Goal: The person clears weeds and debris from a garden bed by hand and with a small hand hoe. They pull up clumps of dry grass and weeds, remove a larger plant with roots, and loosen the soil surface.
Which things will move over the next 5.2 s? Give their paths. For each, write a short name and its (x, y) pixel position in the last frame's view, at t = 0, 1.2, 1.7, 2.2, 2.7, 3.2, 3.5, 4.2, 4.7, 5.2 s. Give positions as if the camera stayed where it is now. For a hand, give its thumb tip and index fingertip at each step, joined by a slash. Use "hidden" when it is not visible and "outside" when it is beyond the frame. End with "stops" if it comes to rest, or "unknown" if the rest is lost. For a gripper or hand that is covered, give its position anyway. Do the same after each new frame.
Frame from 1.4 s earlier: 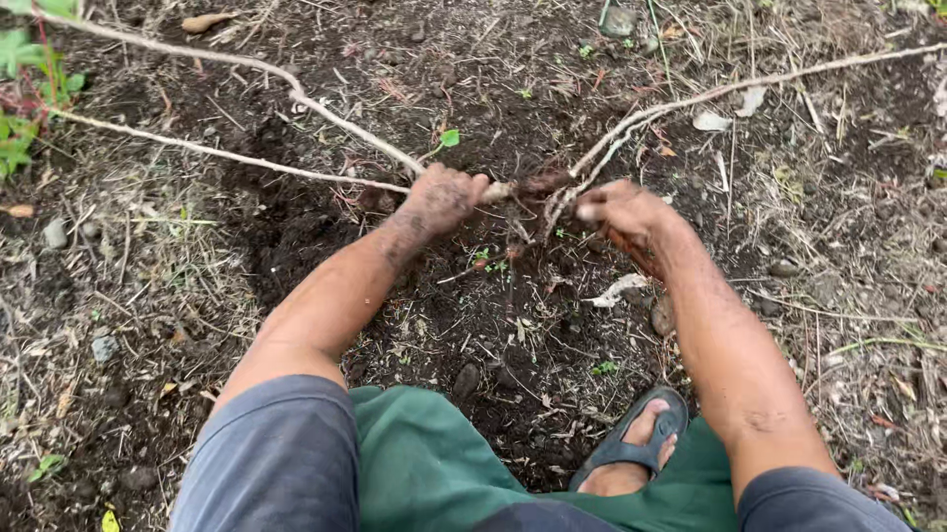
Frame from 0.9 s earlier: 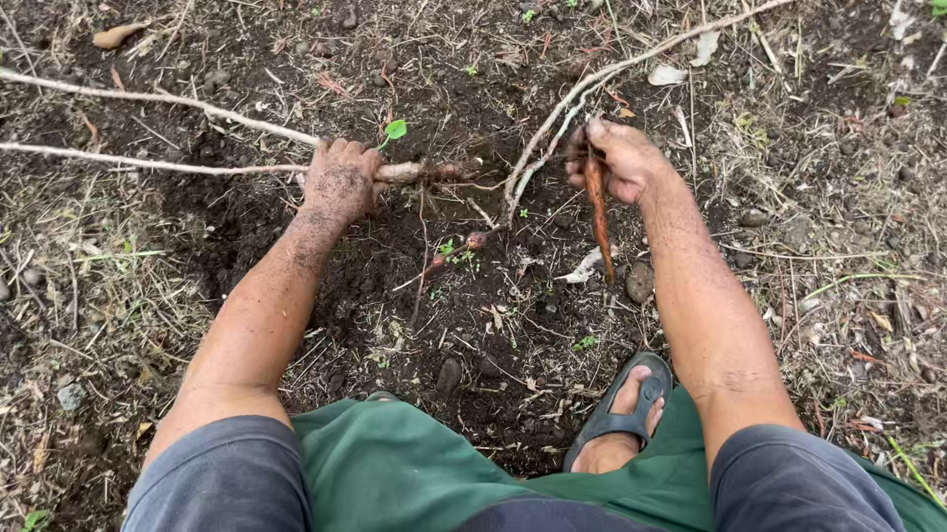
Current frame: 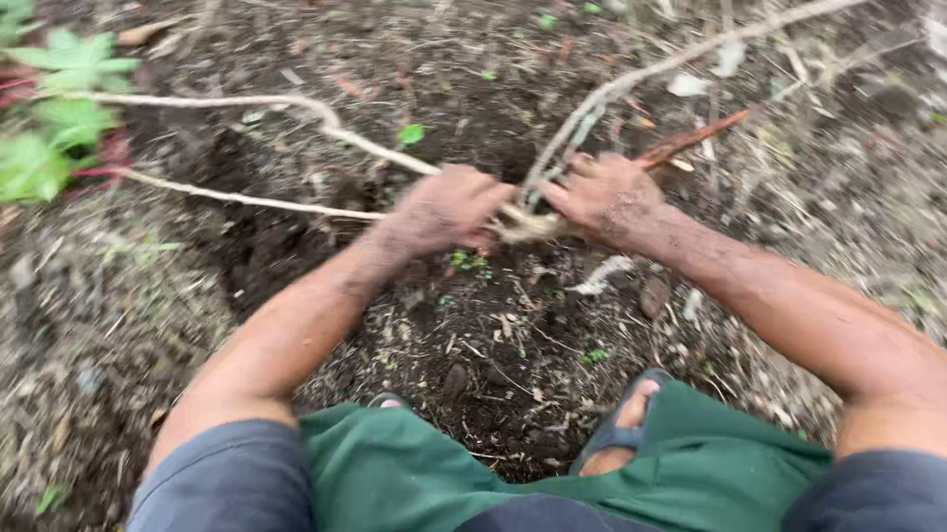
leafy cassava plant with root stub: (363, 177) (353, 181) (469, 183) (580, 196) (774, 190) (727, 219) (697, 216) (750, 222) (623, 197) (664, 193)
thin forked cassava stem: (614, 89) (614, 89) (614, 89) (614, 89) (614, 89) (614, 89) (628, 95) (645, 154) (611, 186) hidden
reddish-brown cassava root: (684, 143) (681, 200) (767, 130) (746, 190) (727, 245) (709, 297) hidden hidden hidden hidden
left hand: (476, 233)/(496, 189) (492, 285)/(482, 279) (502, 406)/(490, 351) (580, 368)/(571, 354) (566, 260)/(558, 257) (620, 249)/(628, 234) (524, 207)/(514, 180) (559, 242)/(554, 248) (607, 273)/(600, 278) (560, 325)/(579, 296)
right hand: (573, 222)/(566, 196) (622, 268)/(617, 267) (691, 203)/(663, 204) (577, 167)/(585, 153) (759, 168)/(775, 153) (687, 226)/(689, 222) (645, 245)/(670, 231) (704, 242)/(745, 229) (608, 239)/(618, 227) (731, 134)/(770, 131)

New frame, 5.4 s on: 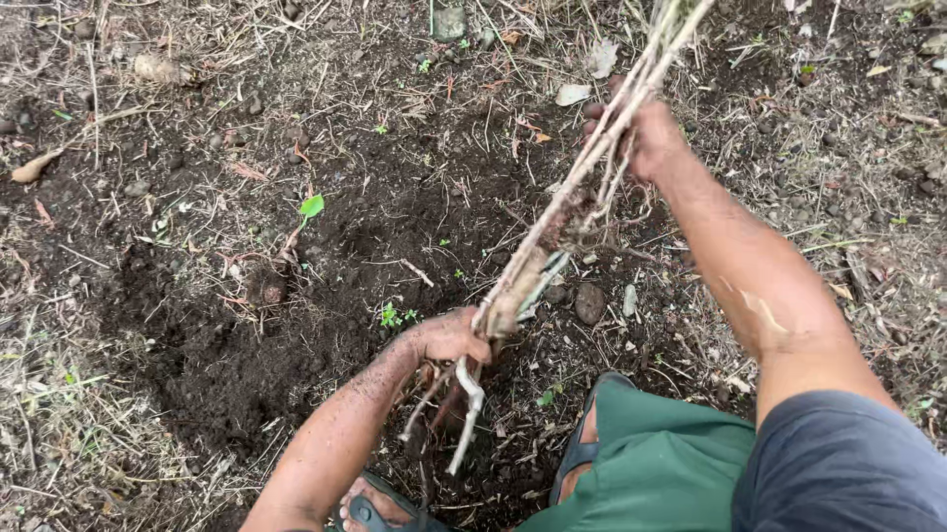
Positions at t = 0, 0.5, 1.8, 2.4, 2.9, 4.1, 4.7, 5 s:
leafy cassava plant with root stub: (570, 192) outside hidden hidden hidden hidden hidden hidden
left hand: (489, 363)/(498, 345) (545, 399)/(540, 392) unknown
right hand: (628, 91)/(619, 97) outside unknown

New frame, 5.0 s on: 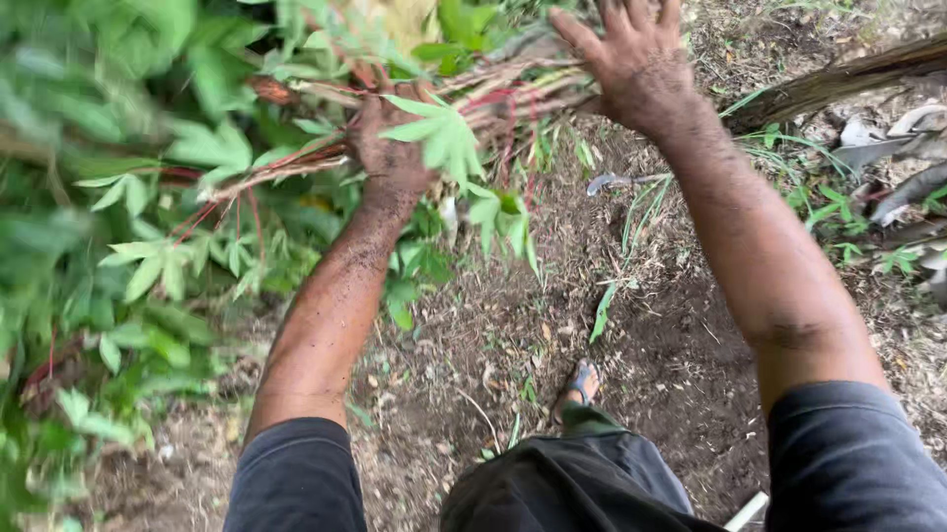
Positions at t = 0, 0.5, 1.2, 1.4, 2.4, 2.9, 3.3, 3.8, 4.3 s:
leafy cassava plant with root stub: (422, 118) (456, 108) (464, 130) (467, 123) (435, 113) stops
green leafy sprig: hidden hidden hidden hidden hidden (87, 173) (104, 150) (76, 182) (78, 212)
left hand: (419, 105)/(426, 96) (455, 123)/(453, 124) (448, 155)/(446, 155) (431, 142)/(431, 139) (195, 312)/(189, 317) outside unknown
right hand: (572, 130)/(544, 17) (631, 267)/(653, 235) (609, 311)/(628, 306) (628, 304)/(641, 289) (498, 215)/(499, 219) unknown

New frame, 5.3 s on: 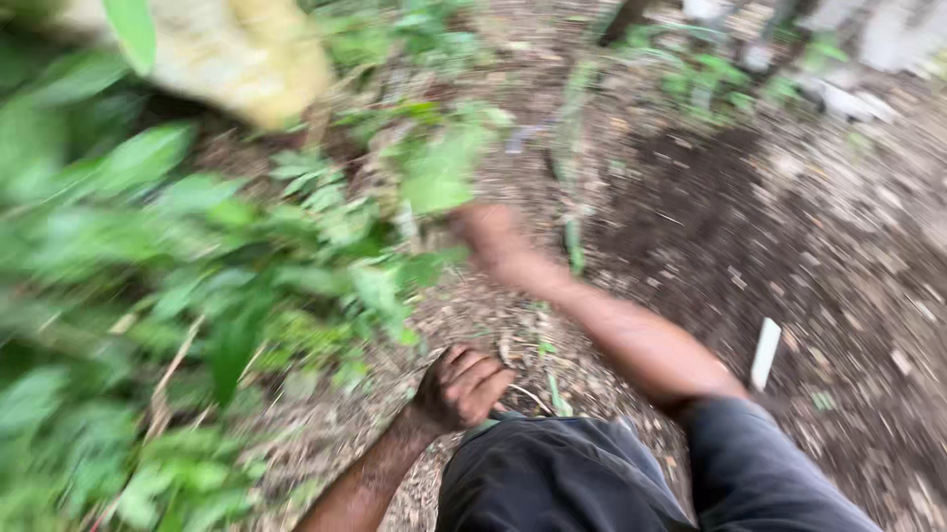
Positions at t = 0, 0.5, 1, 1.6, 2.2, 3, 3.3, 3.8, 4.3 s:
green leafy sprig: (444, 170) (729, 255) (734, 332) (695, 297) (721, 325) (749, 357) (467, 169) hidden hidden
left hand: (509, 394)/(509, 372) (555, 391)/(554, 383) (567, 408)/(568, 401) (618, 421)/(620, 414) (556, 416)/(557, 408) (482, 438)/(484, 429) (476, 430)/(479, 421) (453, 352)/(456, 350) (609, 304)/(614, 290)
right hand: (470, 248)/(456, 241) (696, 287)/(682, 270) (735, 367)/(725, 360) (725, 352)/(716, 343) (565, 353)/(540, 338) (705, 344)/(703, 339) (457, 232)/(470, 208) (522, 313)/(519, 293) (680, 418)/(684, 393)

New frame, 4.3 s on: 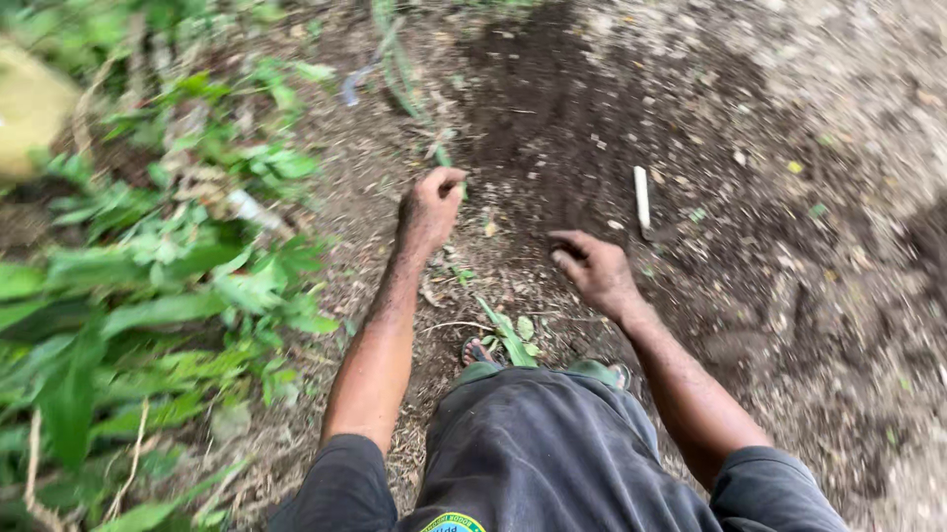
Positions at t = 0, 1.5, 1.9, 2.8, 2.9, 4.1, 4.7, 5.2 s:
small sprout with a green leaf: hidden hidden hidden outside outside (794, 258) hidden hidden
left hand: (459, 189)/(460, 175) (670, 237)/(668, 240) (780, 268)/(780, 267) outside outside (835, 230)/(816, 220) (735, 220)/(727, 223) (719, 276)/(714, 273)
right hand: (557, 261)/(554, 239) (763, 414)/(753, 422) outside/(938, 436) outside outside (907, 224)/(891, 218) unknown

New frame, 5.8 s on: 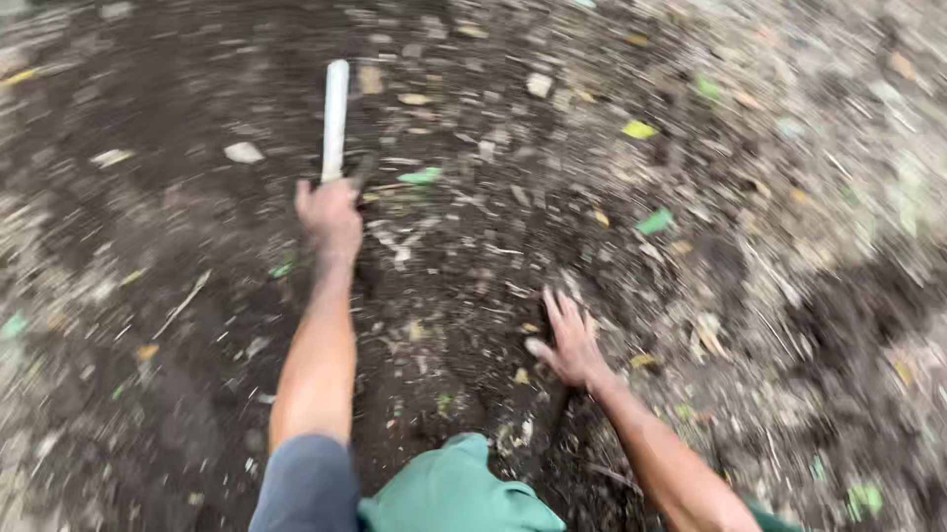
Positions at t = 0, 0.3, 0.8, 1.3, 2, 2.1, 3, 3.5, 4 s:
white-handled hand hoe: (334, 130) (567, 270) (881, 383) (874, 395) outside outside (937, 253) (823, 197) (813, 240)
left hand: (349, 197)/(357, 191) (502, 218)/(520, 209) (627, 285)/(632, 236) (672, 264)/(648, 224) (667, 315)/(654, 280) (664, 319)/(652, 283) (665, 322)/(651, 287) (669, 321)/(649, 289) (664, 329)/(635, 306)
right hand: (530, 340)/(552, 288) (581, 307)/(588, 262) (825, 388)/(819, 384) (791, 382)/(780, 386) outside (917, 284)/(904, 286) (835, 252)/(830, 257) (769, 227)/(766, 232) (765, 262)/(760, 271)

